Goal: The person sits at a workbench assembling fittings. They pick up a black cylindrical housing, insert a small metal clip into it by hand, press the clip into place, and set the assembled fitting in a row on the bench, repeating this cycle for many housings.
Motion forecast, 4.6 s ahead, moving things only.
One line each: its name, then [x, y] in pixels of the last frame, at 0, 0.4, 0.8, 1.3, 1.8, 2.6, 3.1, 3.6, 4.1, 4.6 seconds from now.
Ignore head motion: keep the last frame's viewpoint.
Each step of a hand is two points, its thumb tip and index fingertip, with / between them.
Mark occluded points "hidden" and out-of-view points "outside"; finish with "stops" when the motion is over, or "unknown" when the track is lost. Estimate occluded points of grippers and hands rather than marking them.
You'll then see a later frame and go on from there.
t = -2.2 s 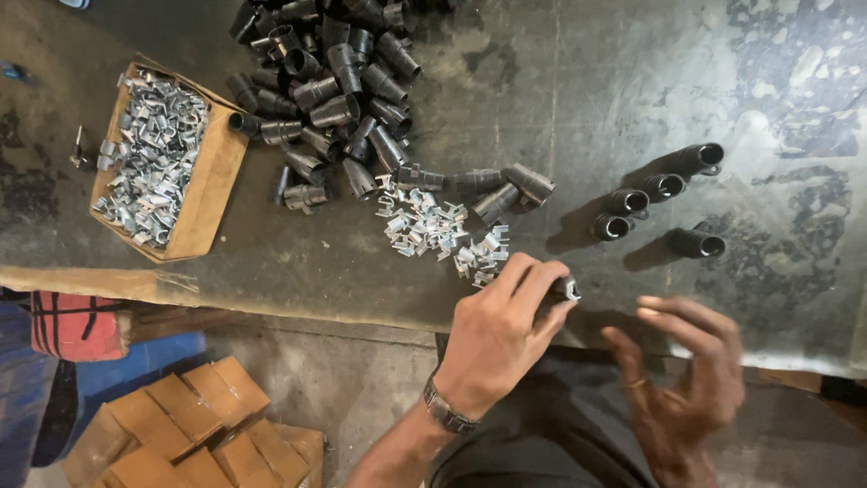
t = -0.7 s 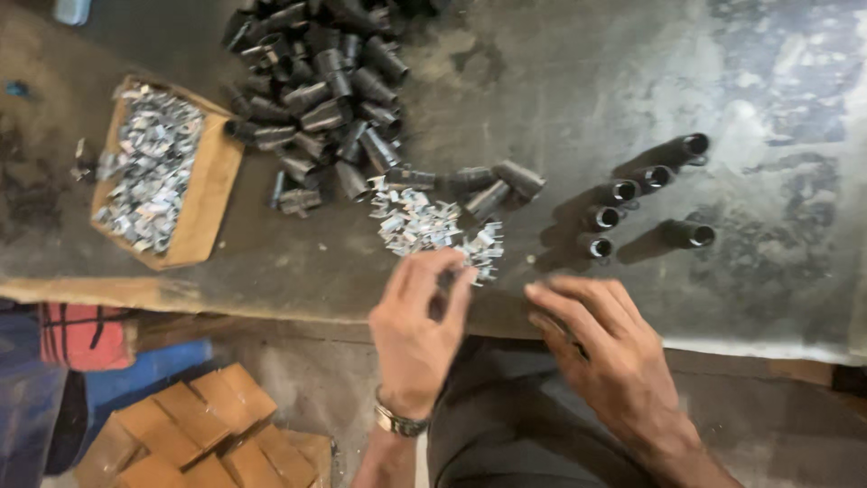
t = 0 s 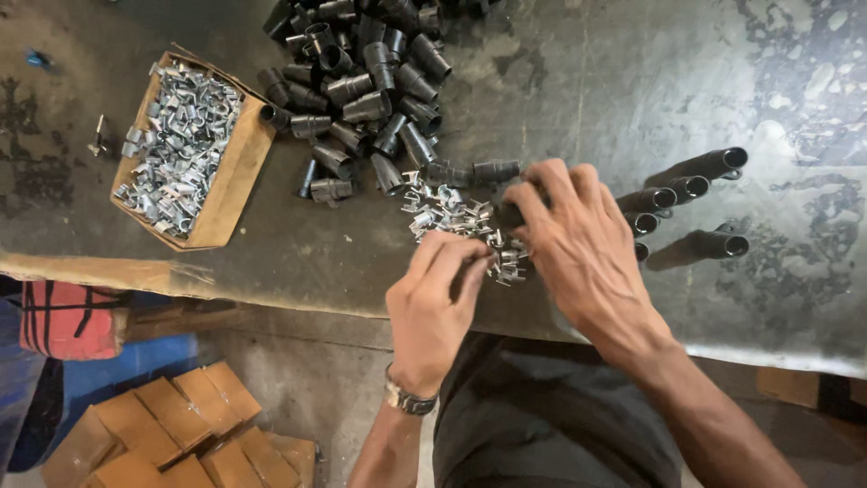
black cylindrical housing: [512, 214] [587, 304] [546, 313] [532, 297] [571, 297] [530, 323] [543, 326] [549, 325] [565, 298] [571, 261]
small metal clip: hidden hidden hidden [465, 256] [506, 288] [517, 330] [535, 336] [547, 333] hidden hidden
left hand: [483, 261]/[479, 246] [487, 265]/[489, 246] [485, 285]/[478, 261] [472, 266]/[460, 251] [505, 304]/[500, 281] [525, 343]/[510, 320] [551, 348]/[536, 318] [564, 345]/[549, 315] [587, 316]/[561, 291] [579, 274]/[563, 248]
right hand: [525, 234]/[513, 191] [580, 319]/[598, 267] [544, 331]/[549, 290] [538, 318]/[538, 276] [551, 309]/[565, 276] [530, 334]/[542, 305] [547, 341]/[561, 312] [560, 340]/[570, 312] [577, 292]/[575, 276] [590, 264]/[595, 242]

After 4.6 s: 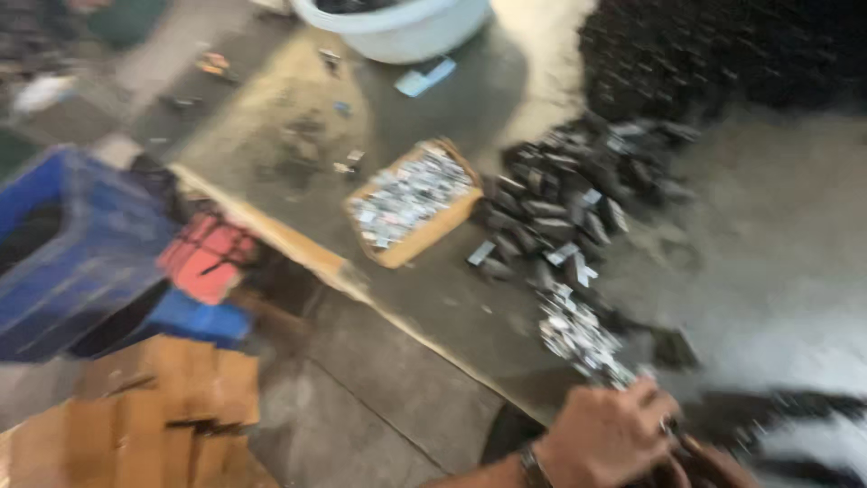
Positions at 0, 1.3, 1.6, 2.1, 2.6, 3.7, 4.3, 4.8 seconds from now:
black cylindrical housing: [671, 427] hidden [723, 419] stops
black cylindrical housing: [673, 348] [683, 350] outside outside outside [720, 442] stops
black cylindrical housing: [636, 322] [636, 322] [636, 322] [636, 322] [636, 322] [636, 322] [623, 326] [651, 480]
small metal clip: hidden hidden hidden [595, 449] outside hidden hidden hidden
left hand: [673, 444]/[665, 412] [606, 376]/[608, 363] [623, 388]/[626, 369] [616, 459]/[603, 441] outside/[647, 487] [676, 442]/[672, 406] [575, 398]/[575, 377] [579, 438]/[581, 424]
right hand: [671, 449]/[684, 430] [662, 361]/[693, 343] outside/[693, 466] outside/[654, 486] outside outside [619, 347]/[640, 314] outside/[639, 467]

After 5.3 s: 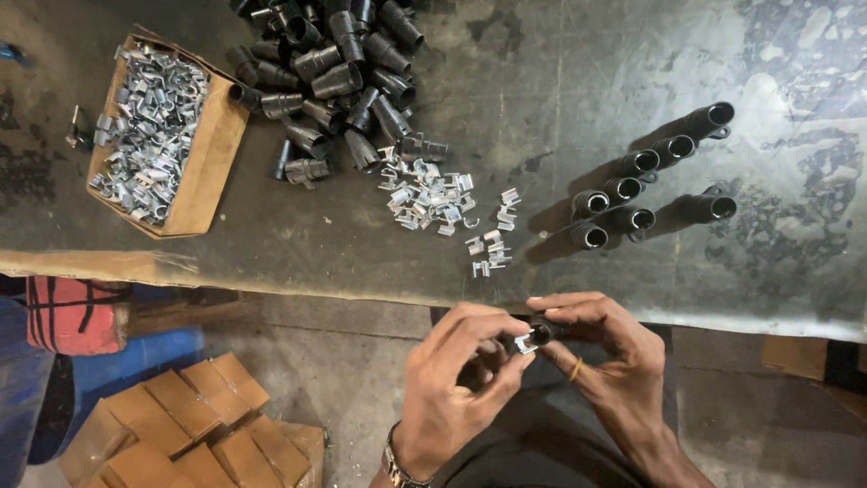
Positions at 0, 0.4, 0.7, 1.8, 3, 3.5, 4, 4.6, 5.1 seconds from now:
black cylindrical housing: [540, 332] [536, 333] [547, 330] hidden [585, 183] [594, 185] [561, 153] [581, 173] [578, 182]
left hand: [523, 357]/[517, 329] [534, 359]/[527, 315] [561, 346]/[548, 308] [456, 282]/[444, 260] [605, 267]/[564, 115] [589, 214]/[611, 173] [565, 173]/[570, 143] [542, 190]/[557, 123] [563, 203]/[588, 164]
right hand: [540, 344]/[553, 314] [542, 344]/[556, 315] [555, 342]/[572, 308] [499, 286]/[466, 222] [630, 263]/[768, 117] [651, 298]/[770, 179] [702, 318]/[710, 251] [601, 290]/[768, 218] [595, 276]/[760, 200]

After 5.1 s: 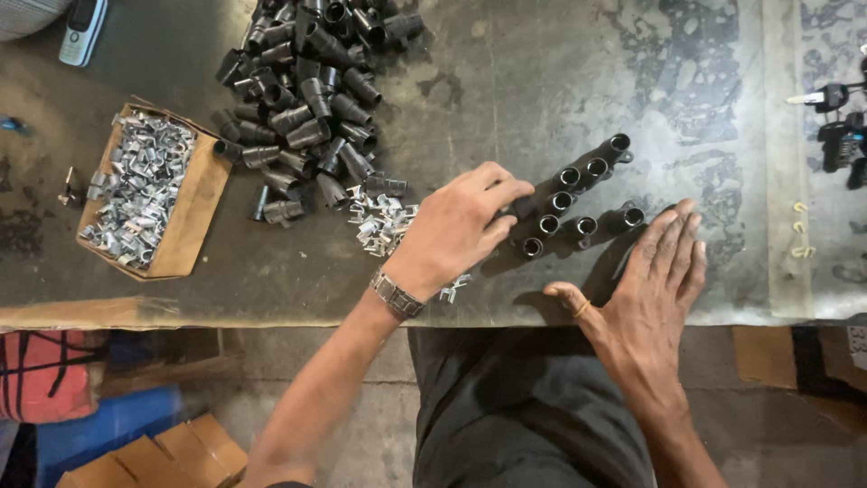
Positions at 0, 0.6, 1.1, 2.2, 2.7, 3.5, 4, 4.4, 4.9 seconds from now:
black cylindrical housing: [386, 186] [386, 186] [386, 186] [436, 170] [495, 290] [481, 325] [486, 314] [507, 330] [497, 338]
bunch of black housings: [321, 106] [321, 106] [321, 106] [321, 106] [321, 106] [349, 100] [423, 144] stops
left hand: [511, 225]/[527, 191] [509, 210]/[529, 184] [458, 238]/[458, 208] [454, 296]/[447, 243] [489, 266]/[482, 218] [363, 170]/[341, 62] [402, 216]/[403, 109] [371, 270]/[364, 241] [393, 254]/[387, 234]
right hand: [548, 289]/[675, 213] [547, 285]/[667, 214] [521, 330]/[551, 268] [439, 195]/[432, 155] [507, 305]/[500, 271] [475, 333]/[471, 303] [489, 335]/[487, 296] [514, 340]/[503, 318] [509, 347]/[479, 334]

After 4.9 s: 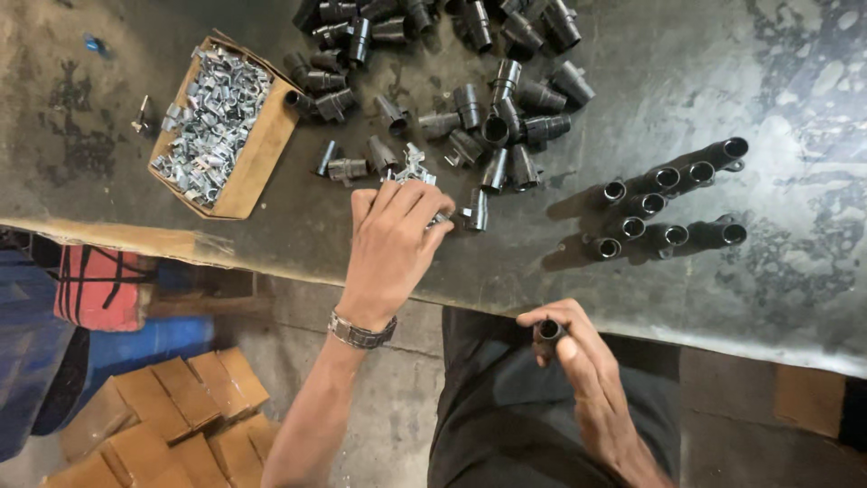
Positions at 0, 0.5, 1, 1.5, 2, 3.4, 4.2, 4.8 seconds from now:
black cylindrical housing: [547, 335] [544, 336] [546, 336] [539, 332] [551, 303] [565, 256] stops
black cylindrical housing: [475, 210] [475, 210] [475, 210] [475, 210] [475, 210] [519, 346] [527, 348] [514, 258]
small metal clip: hidden hidden [519, 310] [525, 334] hidden hidden hidden hidden
small metal clip: hidden hidden hidden hidden hidden [465, 312] [520, 356] hidden
left hand: [450, 230]/[448, 209] [446, 229]/[432, 223] [507, 320]/[521, 292] [532, 351]/[530, 321] [563, 315]/[552, 288] [458, 321]/[455, 310] [535, 368]/[527, 330] [519, 282]/[494, 239]
right hand: [561, 347]/[526, 327] [535, 360]/[542, 323] [540, 358]/[557, 320] [546, 346]/[559, 324] [574, 333]/[606, 309] [513, 372]/[520, 334] [542, 368]/[545, 329] [565, 347]/[600, 316]

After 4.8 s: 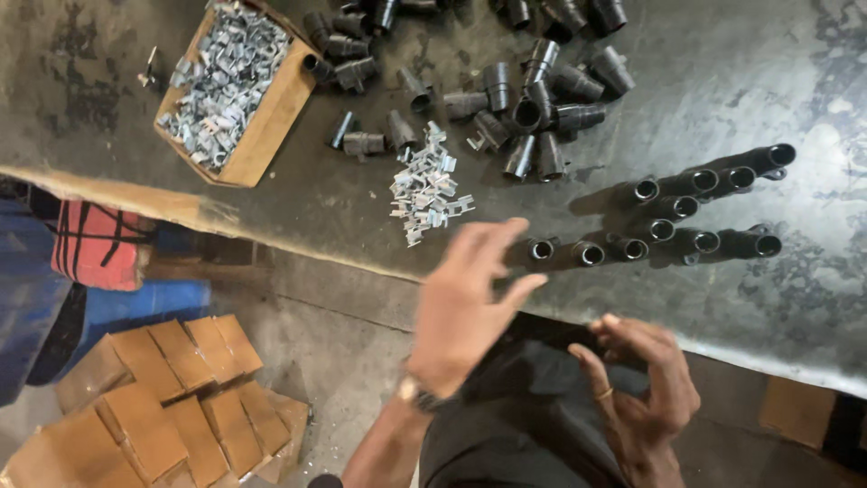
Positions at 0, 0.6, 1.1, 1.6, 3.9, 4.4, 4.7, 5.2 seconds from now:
black cylindrical housing: [699, 243] [699, 243] [699, 243] [724, 220] hidden hidden hidden hidden
black cylindrical housing: [658, 230] [658, 230] [658, 230] [700, 201] hidden hidden hidden hidden
black cylindrical housing: [629, 249] [629, 249] [629, 249] [684, 228] hidden hidden hidden hidden
black cylindrical housing: [639, 191] [639, 191] [639, 191] [669, 171] hidden hidden hidden hidden
black cylindrical housing: [535, 252] [535, 252] [535, 252] [667, 210] hidden hidden hidden hidden
black cylindrical housing: [774, 157] [774, 157] [774, 157] [808, 149] hidden hidden hidden hidden
black cylindrical housing: [734, 179] [734, 179] [734, 179] [768, 151] hidden hidden hidden hidden
black cylindrical housing: [698, 182] [698, 182] [698, 182] [714, 146] hidden hidden hidden hidden
black cylindrical housing: [679, 209] [679, 209] [679, 209] [707, 173] hidden hidden hidden hidden
black cylindrical housing: [756, 245] [756, 245] [756, 245] [769, 232] hidden hidden hidden hidden
black cylindrical housing: [610, 72] [610, 72] [610, 72] [610, 72] [610, 72] [610, 72] [603, 83] [657, 154]
left hand: [534, 276]/[512, 229] [452, 265]/[445, 242] [559, 296]/[530, 194] [654, 241]/[638, 127] [861, 104]/outside [465, 180]/[459, 142] [455, 213]/[449, 182] [439, 219]/[433, 186]
right hand: [572, 345]/[613, 317] [535, 236]/[522, 193] [627, 317]/[818, 242] [678, 254]/[857, 156] unknown

